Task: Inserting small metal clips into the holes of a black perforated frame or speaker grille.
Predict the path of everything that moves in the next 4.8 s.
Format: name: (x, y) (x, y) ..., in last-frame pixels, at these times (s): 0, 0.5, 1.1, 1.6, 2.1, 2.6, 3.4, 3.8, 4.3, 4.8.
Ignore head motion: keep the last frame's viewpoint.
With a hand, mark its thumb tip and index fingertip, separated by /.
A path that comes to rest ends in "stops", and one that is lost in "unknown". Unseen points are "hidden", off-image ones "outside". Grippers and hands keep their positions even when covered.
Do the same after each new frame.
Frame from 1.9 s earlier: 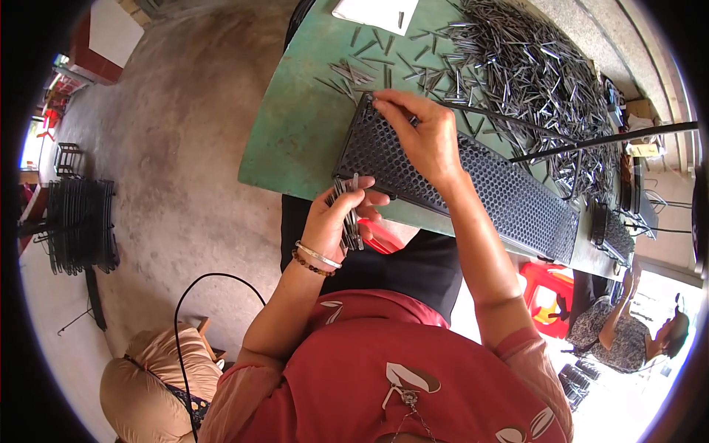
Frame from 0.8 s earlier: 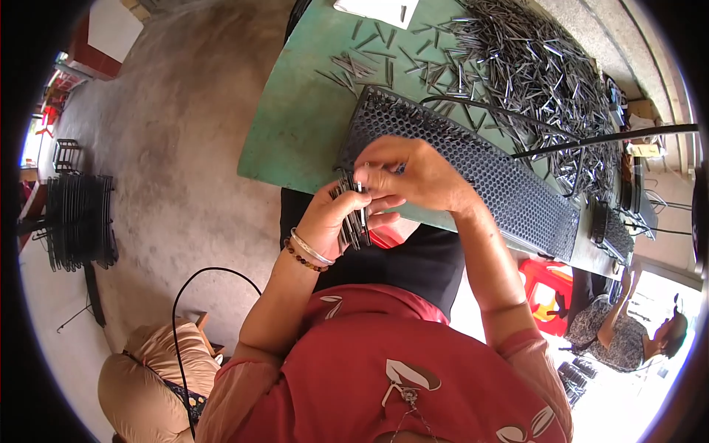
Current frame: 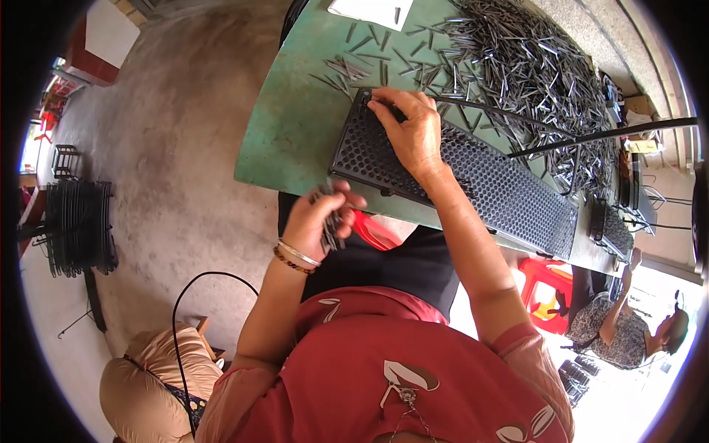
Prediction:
bundle of metal clips: (331, 219) (341, 209) (362, 228) stops
thin metal clip: hidden hidden hidden hidden hidden hidden (383, 181) (407, 119) hidden hidden
left hand: (338, 195)/(348, 186) (353, 198)/(376, 184) (375, 211)/(384, 205) (370, 200)/(382, 197) (376, 203)/(389, 198) (372, 205)/(378, 200) (380, 200)/(384, 193) (375, 201)/(381, 193) stops
right hand: (377, 107)/(380, 92) (356, 184)/(357, 184) (390, 105)/(394, 88) (385, 118)/(386, 102) (399, 126)/(393, 119) (401, 104)/(404, 93) (384, 166)/(382, 166) (415, 105)/(416, 100) (407, 113)/(413, 102) (406, 119)/(409, 105)

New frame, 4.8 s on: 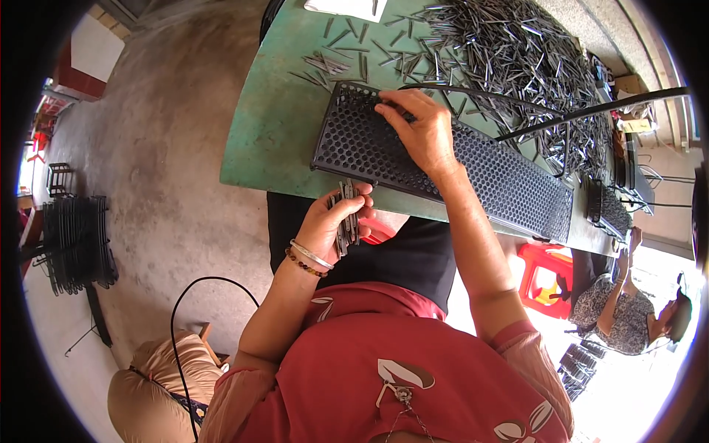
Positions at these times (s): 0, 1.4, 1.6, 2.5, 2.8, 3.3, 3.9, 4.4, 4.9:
bundle of metal clips: (347, 217) (340, 209) (341, 211) (356, 219) (362, 226) (362, 229) (365, 229) (371, 224) (374, 224)
thin metal clip: hidden hidden hidden (393, 174) (403, 107) hidden hidden hidden hidden
left hand: (358, 197)/(367, 190) (343, 187)/(351, 159) (343, 190)/(350, 162) (370, 197)/(375, 189) (372, 216)/(387, 204) (377, 213)/(387, 206) (381, 212)/(392, 206) (386, 206)/(398, 201) (385, 211)/(401, 202)
right hand: (384, 109)/(386, 95) (356, 194)/(362, 192) (356, 202)/(363, 194) (397, 167)/(394, 157) (406, 109)/(408, 97) (405, 111)/(409, 100) (400, 118)/(399, 109) (384, 194)/(379, 188) (424, 113)/(426, 100)

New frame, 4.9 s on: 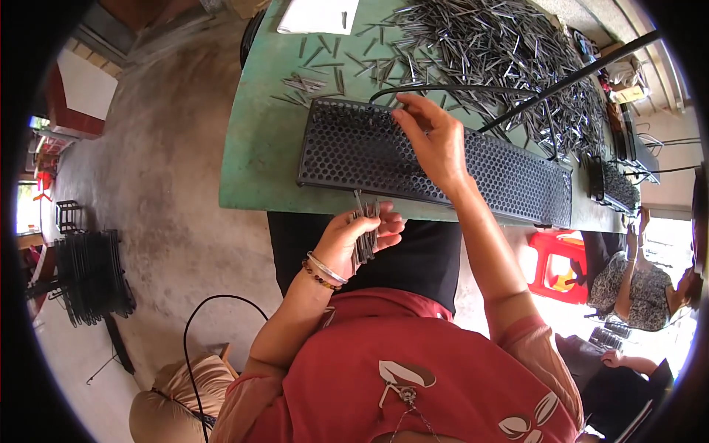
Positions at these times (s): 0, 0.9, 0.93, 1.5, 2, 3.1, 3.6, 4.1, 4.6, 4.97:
bundle of metal clips: (364, 230) (362, 230) (363, 230) (365, 234) (366, 233) (360, 232) (336, 226) (286, 206) (267, 150) (247, 166)
left hand: (373, 217)/(389, 207) (372, 213)/(392, 206) (373, 214)/(393, 208) (378, 220)/(398, 209) (381, 221)/(400, 212) (375, 216)/(395, 209) (347, 207)/(363, 197) (292, 180)/(300, 171) (272, 146)/(264, 134) (224, 149)/(234, 136)
right hand: (397, 117)/(398, 104) (371, 204)/(368, 196) (372, 203)/(368, 196) (397, 120)/(399, 107) (395, 128)/(394, 112) (355, 190)/(355, 185) (332, 106)/(332, 99) (315, 108)/(317, 100) (320, 121)/(320, 112) (288, 179)/(288, 156)

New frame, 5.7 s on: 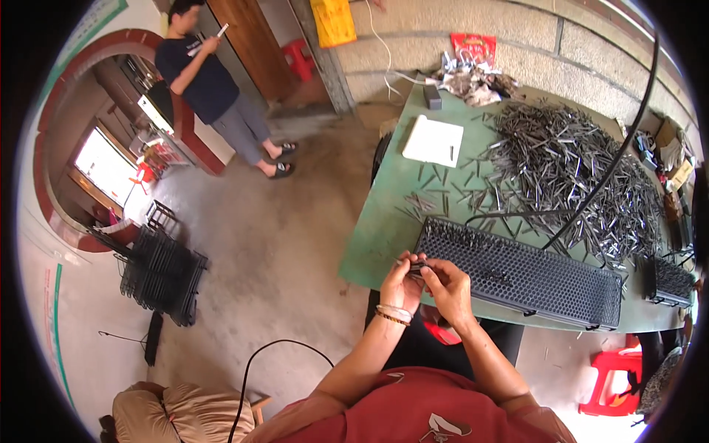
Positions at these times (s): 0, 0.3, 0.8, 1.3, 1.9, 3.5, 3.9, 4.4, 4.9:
bundle of metal clips: (415, 270) (425, 276) (424, 278) (426, 276) (410, 280) (447, 280) (459, 293) (463, 313) (465, 304)
left hand: (404, 262)/(408, 254) (414, 265)/(419, 262) (410, 270)/(417, 268) (411, 268)/(420, 266) (402, 261)/(410, 258) (444, 274)/(452, 273) (466, 285)/(472, 286) (472, 305)/(478, 305) (473, 303)/(478, 304)
right hand: (425, 272)/(426, 266) (437, 280)/(440, 273) (445, 274)/(444, 265) (445, 272)/(444, 265) (468, 253)/(459, 248) (459, 303)/(464, 297) (481, 274)/(478, 275) (510, 232)/(512, 224) (501, 246)/(502, 237)

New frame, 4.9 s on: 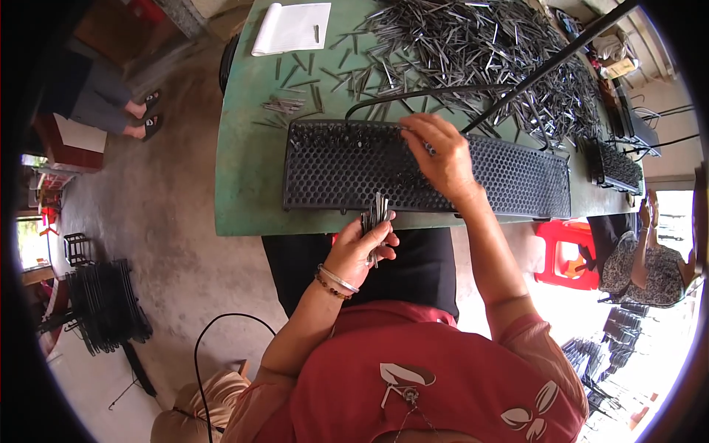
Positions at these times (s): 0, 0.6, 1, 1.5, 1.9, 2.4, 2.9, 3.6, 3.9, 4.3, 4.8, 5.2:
bundle of metal clips: (374, 225) (369, 225) (368, 232) (371, 226) (376, 225) (372, 231) (369, 231) (357, 215) (355, 210) (364, 220) stops
small bunch of metal clips: hidden hidden hidden hidden hidden hidden hidden (385, 186) (386, 186) (403, 133) stops
left hand: (384, 223)/(393, 220) (376, 212)/(386, 209) (381, 228)/(389, 214) (380, 221)/(392, 212) (380, 217)/(395, 210) (379, 217)/(394, 210) (375, 217)/(389, 210) (377, 205)/(381, 199) (371, 203)/(376, 198) (377, 208)/(389, 203) stops
right hand: (404, 139)/(404, 127) (404, 169)/(400, 166) (411, 125)/(411, 114) (401, 165)/(401, 153) (390, 202)/(392, 202) (409, 135)/(411, 120) (398, 137)/(399, 121) (385, 185)/(380, 171) (386, 184)/(381, 171) (403, 142)/(402, 130) stops

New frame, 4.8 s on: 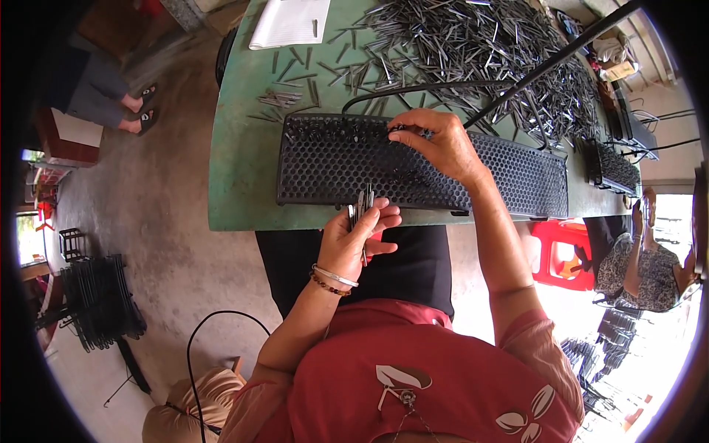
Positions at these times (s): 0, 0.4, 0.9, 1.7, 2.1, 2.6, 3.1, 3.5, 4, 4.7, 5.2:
bundle of metal clips: (361, 217) (361, 217) (363, 220) (363, 227) (351, 224) (324, 231) (311, 229) (312, 230) (313, 230) (315, 231) (318, 233)
left hand: (374, 209)/(385, 201) (373, 209)/(383, 202) (374, 210)/(386, 205) (366, 212)/(384, 211) (355, 206)/(378, 204) (327, 210)/(348, 204) (311, 210)/(328, 201) unknown
right hand: (396, 137)/(395, 126) (396, 140)/(394, 128) (390, 141)/(389, 126) (400, 138)/(402, 128) (366, 196)/(366, 188) (331, 155)/(333, 159) (306, 131)/(313, 122) (305, 134)/(310, 125) (305, 132)/(309, 125) (307, 140)/(310, 130) (310, 138)/(308, 119)

